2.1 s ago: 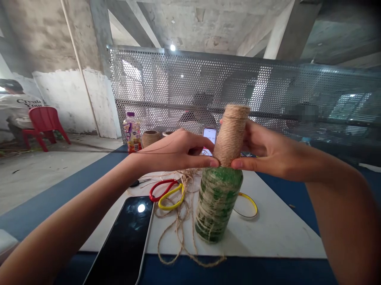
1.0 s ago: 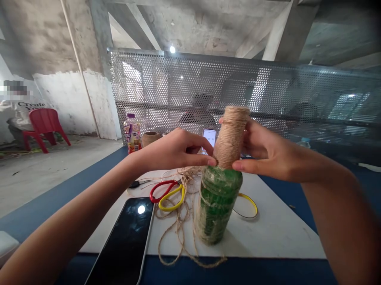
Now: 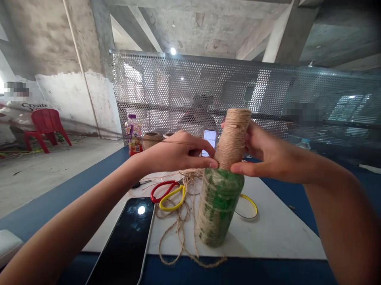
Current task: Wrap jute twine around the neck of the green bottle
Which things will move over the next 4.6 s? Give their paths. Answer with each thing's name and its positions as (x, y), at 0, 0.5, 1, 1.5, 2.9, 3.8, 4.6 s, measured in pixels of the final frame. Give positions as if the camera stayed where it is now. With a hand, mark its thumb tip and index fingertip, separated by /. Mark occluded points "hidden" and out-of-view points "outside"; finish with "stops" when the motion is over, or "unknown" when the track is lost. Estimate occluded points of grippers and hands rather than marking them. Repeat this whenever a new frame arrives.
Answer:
left hand: (219, 166)/(213, 161) (216, 165)/(212, 160) (219, 166)/(213, 159) (218, 166)/(214, 159) (225, 175)/(208, 168) (223, 174)/(208, 167) (221, 172)/(209, 165)
right hand: (232, 170)/(220, 122) (228, 170)/(221, 117) (229, 170)/(218, 122) (246, 133)/(230, 113) (233, 134)/(226, 119) (236, 141)/(220, 133) (228, 145)/(221, 133)

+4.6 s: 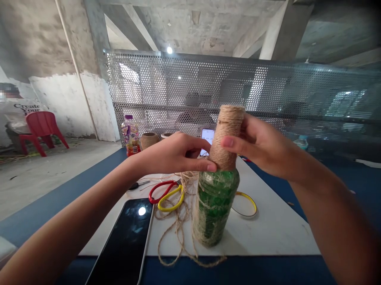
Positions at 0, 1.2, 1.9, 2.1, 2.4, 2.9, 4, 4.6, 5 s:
green glass bottle with twine-wrapped neck: (219, 179) (215, 187) (215, 191) (216, 190) (220, 184) (217, 176) (213, 172) (213, 174) (211, 175)
left hand: (217, 171)/(206, 164) (217, 181)/(207, 168) (211, 180)/(201, 168) (214, 179)/(204, 170) (220, 177)/(202, 169) (217, 168)/(207, 164) (214, 166)/(204, 161) (219, 167)/(200, 162) (218, 167)/(200, 162)
right hand: (223, 143)/(216, 131) (224, 147)/(213, 125) (226, 153)/(209, 121) (218, 152)/(213, 117) (227, 147)/(216, 116) (225, 145)/(216, 120) (218, 151)/(209, 119) (263, 67)/(236, 81) (187, 79)/(224, 104)

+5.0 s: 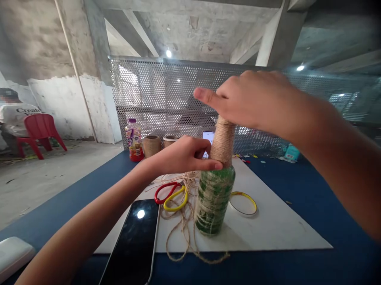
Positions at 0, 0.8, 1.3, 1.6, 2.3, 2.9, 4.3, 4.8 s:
green glass bottle with twine-wrapped neck: (217, 175) (217, 178) (216, 180) (220, 180) (218, 181) (217, 182) (225, 187) (224, 188)
left hand: (223, 168)/(205, 164) (221, 170)/(210, 166) (218, 170)/(203, 166) (219, 169)/(210, 165) (224, 172)/(213, 167) (223, 173)/(211, 168) (221, 175)/(218, 167) (222, 175)/(211, 172)
right hand: (197, 92)/(228, 112) (211, 114)/(237, 126) (203, 115)/(241, 127) (212, 122)/(241, 131) (217, 119)/(241, 129) (218, 122)/(241, 130) (228, 127)/(235, 131) (229, 126)/(233, 130)

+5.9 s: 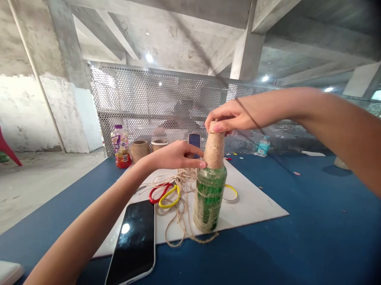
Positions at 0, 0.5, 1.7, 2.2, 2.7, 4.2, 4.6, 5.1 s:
left hand: (207, 166)/(206, 164) (206, 164)/(202, 161) (211, 167)/(202, 163) (211, 166)/(204, 161) (211, 166)/(205, 161) (203, 158)/(197, 161) (203, 157)/(195, 162) (203, 158)/(199, 163)

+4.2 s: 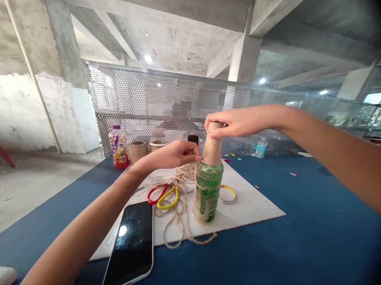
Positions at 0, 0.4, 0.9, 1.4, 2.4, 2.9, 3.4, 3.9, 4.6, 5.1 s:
thin white tape roll with yellow core: (225, 194) (225, 194) (225, 194) (225, 194) (243, 189) (255, 186) (266, 195) (265, 199) (259, 189) (230, 190)
left hand: (201, 159)/(195, 162) (201, 158)/(194, 163) (201, 159)/(197, 164) (201, 160)/(195, 164) (239, 185)/(233, 179) (240, 196)/(248, 188) (248, 204)/(250, 206) (249, 213)/(246, 217) (245, 221)/(244, 230) (197, 161)/(193, 165)
right hand: (211, 137)/(214, 136) (209, 133)/(213, 135) (208, 135)/(215, 136) (227, 141)/(219, 140) (257, 192)/(262, 203) (252, 207)/(251, 212) (250, 209)/(249, 214) (252, 208)/(249, 212) (252, 193)/(246, 197) (230, 195)/(231, 202)

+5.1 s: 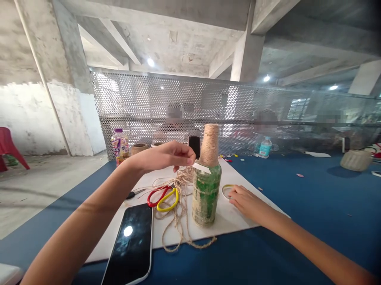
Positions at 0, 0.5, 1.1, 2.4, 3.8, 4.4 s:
short strip of white tape: (202, 168) (204, 169) (202, 168) (203, 168) (226, 164) hidden
left hand: (194, 163)/(189, 168) (197, 165)/(194, 170) (199, 164)/(194, 169) (198, 160)/(197, 164) (213, 163)/(215, 154) (207, 170)/(208, 171)
right hand: (231, 198)/(232, 204) (224, 180)/(214, 173) (222, 183)/(208, 171) (231, 161)/(220, 154) (235, 173)/(233, 177) (212, 177)/(214, 180)

